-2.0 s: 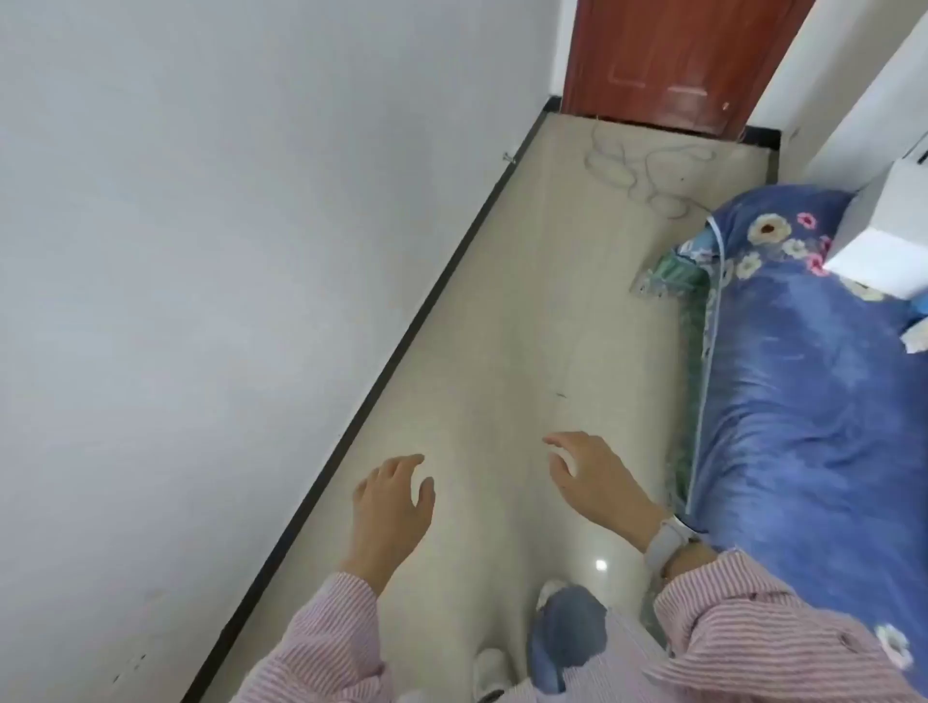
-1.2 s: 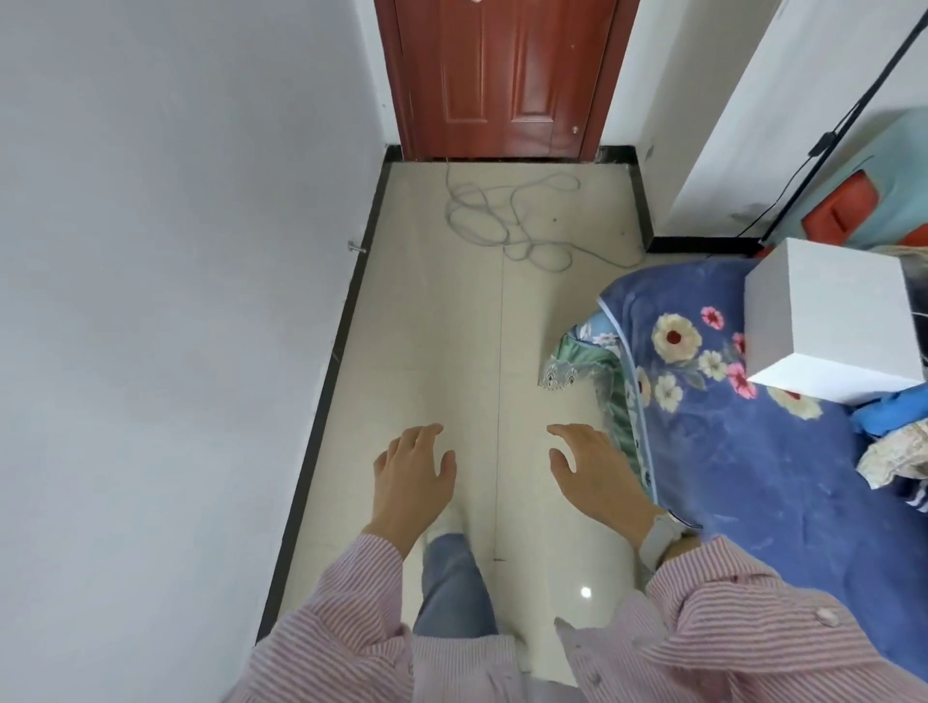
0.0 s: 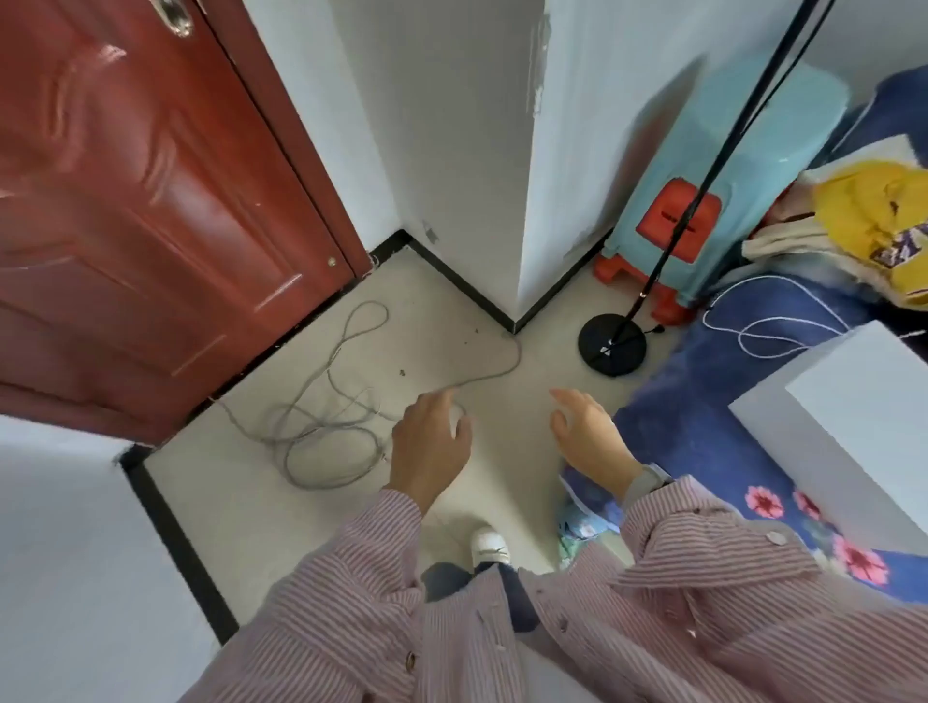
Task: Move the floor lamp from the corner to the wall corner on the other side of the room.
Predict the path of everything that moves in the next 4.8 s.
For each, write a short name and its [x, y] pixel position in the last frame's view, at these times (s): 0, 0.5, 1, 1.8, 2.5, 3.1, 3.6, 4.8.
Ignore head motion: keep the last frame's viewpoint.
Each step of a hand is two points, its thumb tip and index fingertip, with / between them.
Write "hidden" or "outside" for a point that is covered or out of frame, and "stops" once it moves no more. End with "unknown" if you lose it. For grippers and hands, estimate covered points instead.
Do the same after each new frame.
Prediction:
black floor lamp: [699, 196] [699, 196] [699, 196] [691, 177] [669, 191] [669, 188] [697, 204] outside
black power cord with switch: [754, 116] [754, 116] [754, 116] [759, 179] [755, 179] [751, 174] [741, 169] hidden
left hand: [462, 417]/[452, 391] [602, 253]/[605, 226] [700, 194]/[703, 166] [735, 177]/[741, 183] [725, 183]/[731, 189] [730, 165]/[721, 180] [765, 161]/[745, 179] unknown
right hand: [558, 415]/[553, 391] [670, 290]/[683, 282] [677, 250]/[698, 251] [710, 212]/[716, 210] [675, 228]/[672, 230] [663, 233]/[661, 232] [649, 272]/[647, 274] outside

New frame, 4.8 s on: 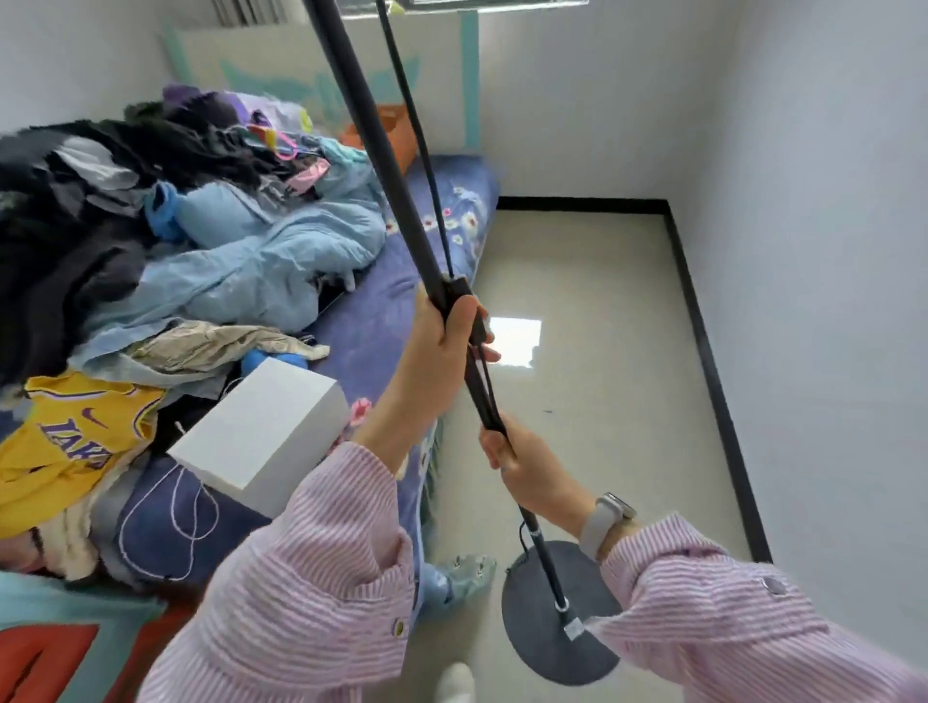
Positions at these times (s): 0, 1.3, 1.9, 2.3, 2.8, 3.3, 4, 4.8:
black floor lamp: [471, 370] outside outside outside outside [666, 46] [650, 66] [638, 62]
black power cord with switch: [467, 302] outside outside outside [663, 35] [662, 79] [637, 90] [625, 95]
left hand: [465, 296]/[467, 292] outside outside outside [659, 46]/[662, 40] [660, 88]/[662, 84] [637, 88]/[640, 84] [622, 95]/[621, 94]
right hand: [486, 426]/[486, 441] [624, 92]/[622, 97] [628, 52]/[626, 58] [640, 47]/[638, 51] [644, 93]/[644, 99] [642, 132]/[641, 135] [622, 132]/[619, 135] [621, 128]/[618, 132]

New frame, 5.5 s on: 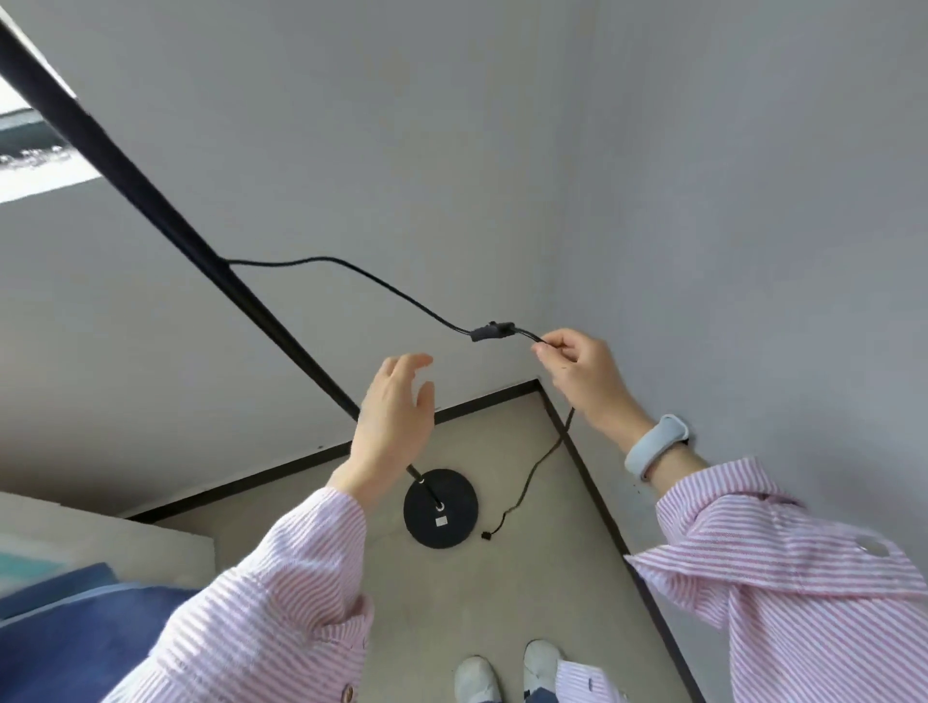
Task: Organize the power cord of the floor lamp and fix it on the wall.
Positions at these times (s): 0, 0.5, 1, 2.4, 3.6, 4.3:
black floor lamp: [312, 370] [312, 370] [312, 370] [300, 313] [422, 219] [437, 275]
black power cord with switch: [494, 332] [634, 167] [614, 381] [550, 270] [647, 275] [866, 362]
left hand: [424, 381]/[431, 354] [460, 284]/[458, 249] [478, 275]/[475, 282] [273, 246]/[278, 251] [433, 172]/[431, 187] [630, 306]/[630, 286]
right hand: [538, 341]/[534, 354] [844, 104]/[829, 124] [564, 378]/[596, 400] [551, 304]/[538, 329] [648, 310]/[629, 329] [914, 400]/[920, 409]

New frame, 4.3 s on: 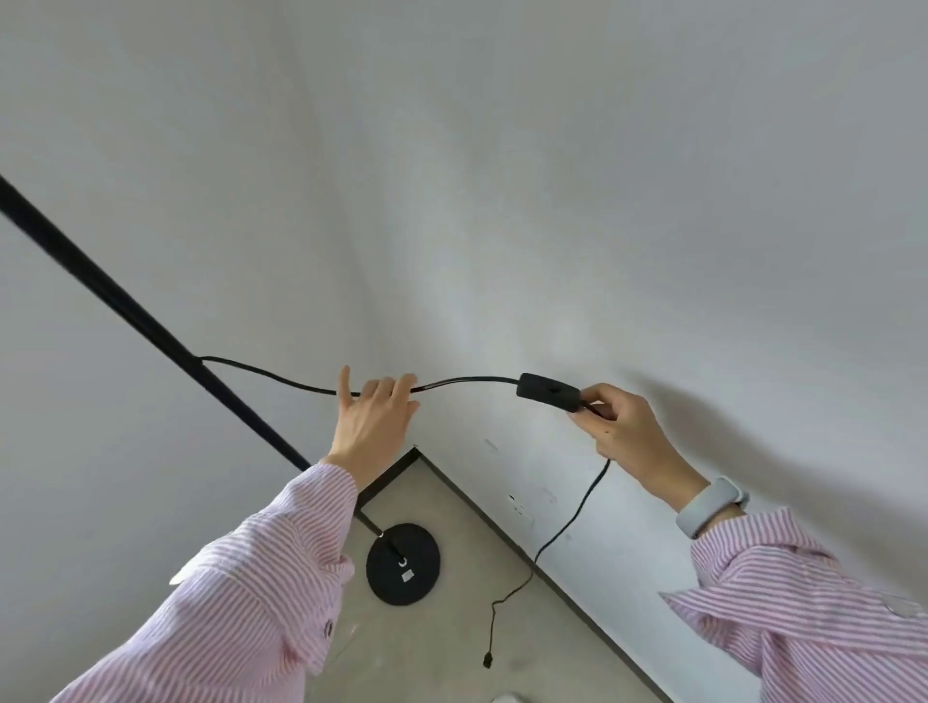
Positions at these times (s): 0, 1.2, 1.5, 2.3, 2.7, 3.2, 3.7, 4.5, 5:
black power cord with switch: [548, 391] [539, 472] [496, 431] [497, 483] [486, 454] [491, 446] [509, 465] [524, 480] [525, 476]
left hand: [413, 398]/[411, 381] [526, 468]/[523, 478] [417, 413]/[417, 425] [463, 469]/[467, 465] [474, 448]/[473, 443] [470, 434]/[471, 434] [476, 428]/[476, 428] [491, 445]/[492, 441] [490, 451]/[494, 442]
right hand: [571, 408]/[571, 414] [556, 460]/[552, 489] [584, 483]/[582, 503] [527, 515]/[524, 517] [499, 468]/[498, 464] [511, 465]/[508, 467] [539, 504]/[539, 507] [560, 505]/[558, 506] [566, 501]/[567, 505]

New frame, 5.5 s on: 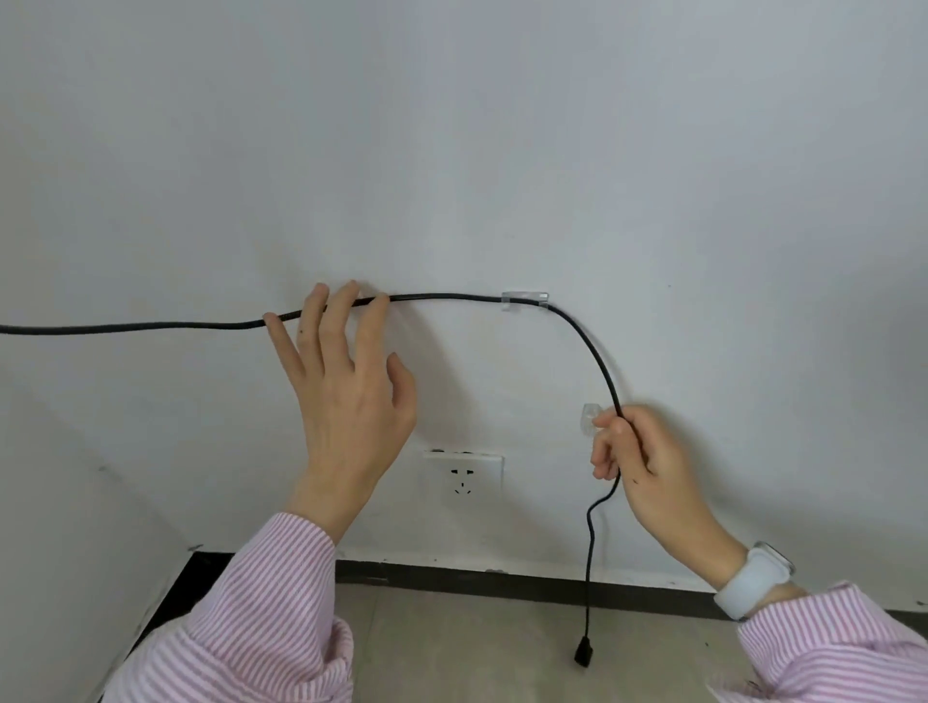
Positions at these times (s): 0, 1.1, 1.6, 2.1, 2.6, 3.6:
black power cord with switch: [478, 297] [541, 299] [593, 377] [597, 443] [606, 455] [608, 466]
left hand: [379, 352]/[376, 297] [560, 408]/[545, 422] [506, 587]/[519, 603] [475, 589]/[481, 596] [453, 570]/[458, 570] [452, 549]/[439, 549]
right hand: [613, 421]/[594, 430] [556, 471]/[540, 492] [551, 504]/[538, 503] [543, 559]/[531, 570] [547, 543]/[535, 537] [578, 548]/[577, 546]

